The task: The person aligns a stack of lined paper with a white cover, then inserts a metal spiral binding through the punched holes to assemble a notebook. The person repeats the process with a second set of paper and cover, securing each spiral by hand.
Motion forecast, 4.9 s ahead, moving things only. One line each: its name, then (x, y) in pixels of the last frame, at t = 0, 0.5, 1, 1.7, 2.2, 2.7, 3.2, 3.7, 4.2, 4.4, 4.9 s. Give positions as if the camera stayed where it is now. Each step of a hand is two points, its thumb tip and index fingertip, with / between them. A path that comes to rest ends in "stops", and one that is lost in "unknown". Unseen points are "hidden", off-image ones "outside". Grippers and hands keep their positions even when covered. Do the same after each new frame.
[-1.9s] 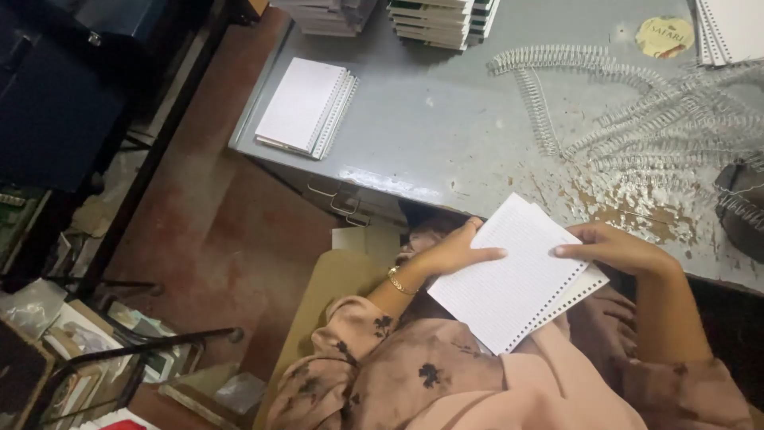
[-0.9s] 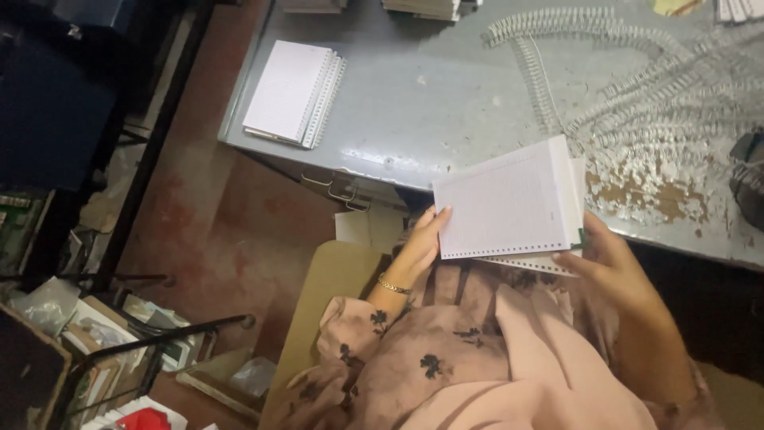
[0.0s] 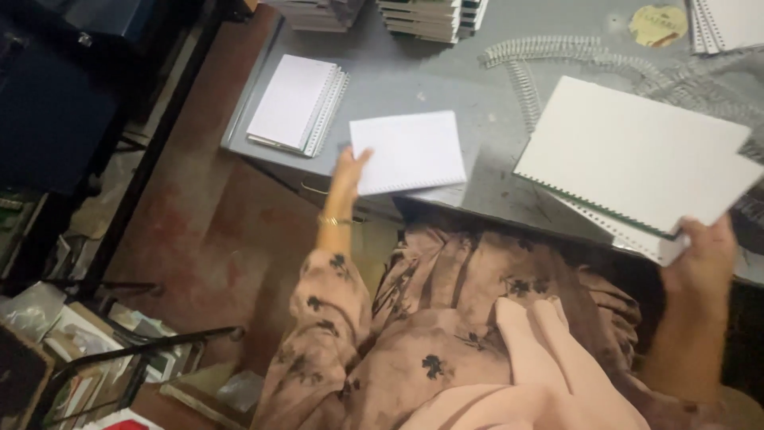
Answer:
white notebook covers with green edge: (633, 161) (540, 174) (546, 193) (539, 181) (527, 194) (532, 189) (533, 184) (537, 189) (538, 194) stops
left hand: (372, 149)/(369, 145) (471, 169)/(463, 148) (477, 185)/(478, 168) (472, 183)/(463, 173) (471, 190)/(460, 184) (473, 185)/(466, 179) (469, 191)/(460, 180) (468, 218)/(466, 178) stops
right hand: (675, 219)/(695, 188) (596, 210)/(610, 178) (597, 212)/(603, 202) (594, 212)/(603, 202) (582, 223)/(586, 211) (583, 223)/(589, 211) (579, 220)/(593, 206) (579, 229)/(593, 217) (583, 238)/(594, 224) stops

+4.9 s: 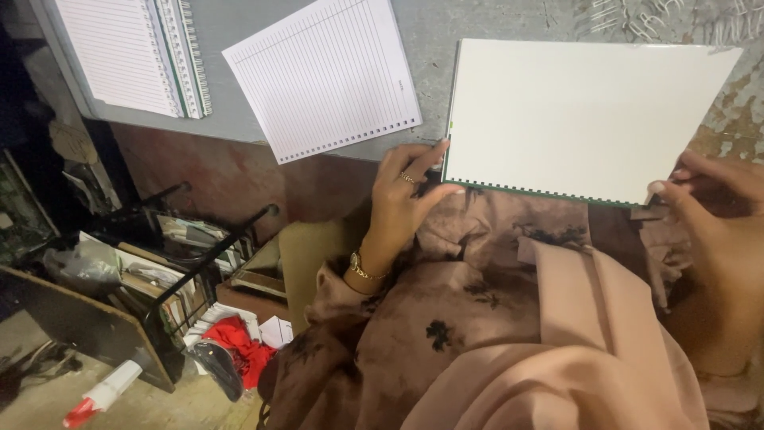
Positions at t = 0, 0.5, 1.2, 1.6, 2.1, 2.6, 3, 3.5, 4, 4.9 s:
stack of punched lined paper: (326, 76) (326, 76) (326, 76) (326, 76) (326, 76) (326, 76) (326, 76) (326, 76) (326, 76) (328, 59)
left hand: (462, 189)/(443, 144) (461, 191)/(444, 145) (447, 182)/(435, 163) (450, 182)/(441, 167) (454, 183)/(443, 168) (451, 181)/(447, 176) (448, 182)/(448, 178) (448, 189)/(443, 185) (228, 173)/(239, 167) (228, 127)/(211, 100)
right hand: (656, 183)/(684, 151) (655, 188)/(683, 154) (636, 202)/(657, 195) (659, 194)/(659, 193) (668, 189)/(659, 194) (660, 194)/(656, 196) (662, 199)/(662, 183) (663, 190)/(662, 188) (565, 199)/(557, 187) (378, 64)/outside

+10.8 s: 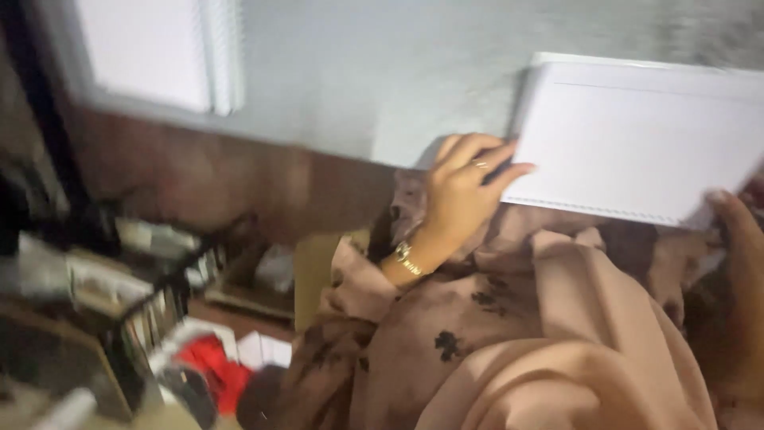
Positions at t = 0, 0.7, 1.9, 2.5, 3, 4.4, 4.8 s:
stack of punched lined paper: (633, 141) (616, 139) (631, 135) stops
left hand: (530, 168)/(518, 144) (522, 174)/(509, 153) (447, 228)/(463, 208) (495, 214)/(505, 193) (493, 207)/(495, 186) (498, 211)/(489, 189) (499, 186)/(493, 170)
right hand: (704, 192)/(731, 179) (654, 176)/(663, 164) outside (548, 241)/(539, 242) (513, 226)/(507, 222) (507, 210)/(497, 213) (502, 220)/(495, 221)

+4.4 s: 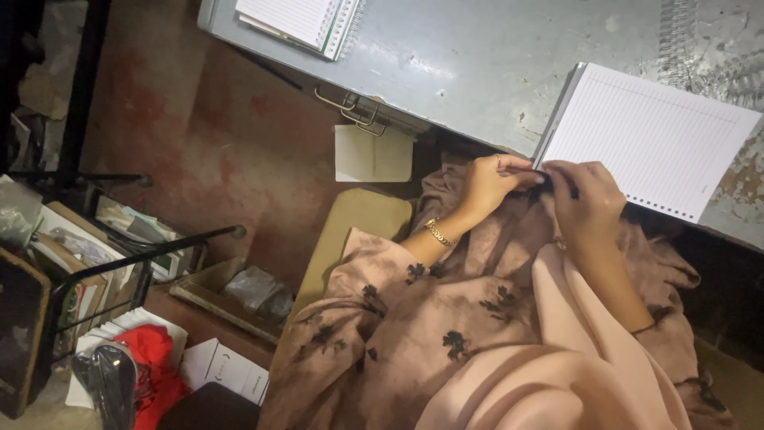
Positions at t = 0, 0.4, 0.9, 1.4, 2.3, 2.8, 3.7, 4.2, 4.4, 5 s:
left hand: (541, 179)/(532, 167) (534, 177)/(530, 166) (598, 223)/(600, 216) (665, 231)/(669, 227) (666, 222)/(663, 219) (656, 213)/(644, 211) (676, 228)/(676, 227) stops
right hand: (557, 165)/(550, 164) (551, 175)/(547, 170) outside/(763, 223) (762, 228)/(752, 230) (746, 221)/(742, 218) (750, 220)/(745, 218) (738, 230)/(735, 226) (729, 230)/(733, 226) stops

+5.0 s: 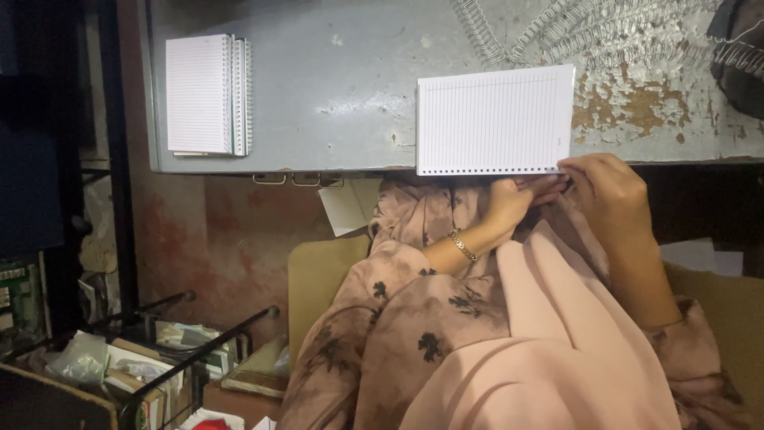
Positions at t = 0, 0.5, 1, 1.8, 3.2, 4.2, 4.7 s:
white metal spiral binding: hidden hidden hidden hidden hidden (596, 186) (502, 204)
left hand: (554, 179)/(559, 172) (547, 176)/(552, 172) (549, 182)/(552, 176) (545, 180)/(551, 175) (516, 216)/(527, 202) (504, 192)/(521, 160) (465, 238)/(484, 198)
right hand: (569, 166)/(566, 163) (567, 165)/(568, 166) (574, 165)/(570, 167) (570, 169)/(571, 169) (649, 118)/(634, 106) (617, 155)/(588, 133) (514, 185)/(503, 150)

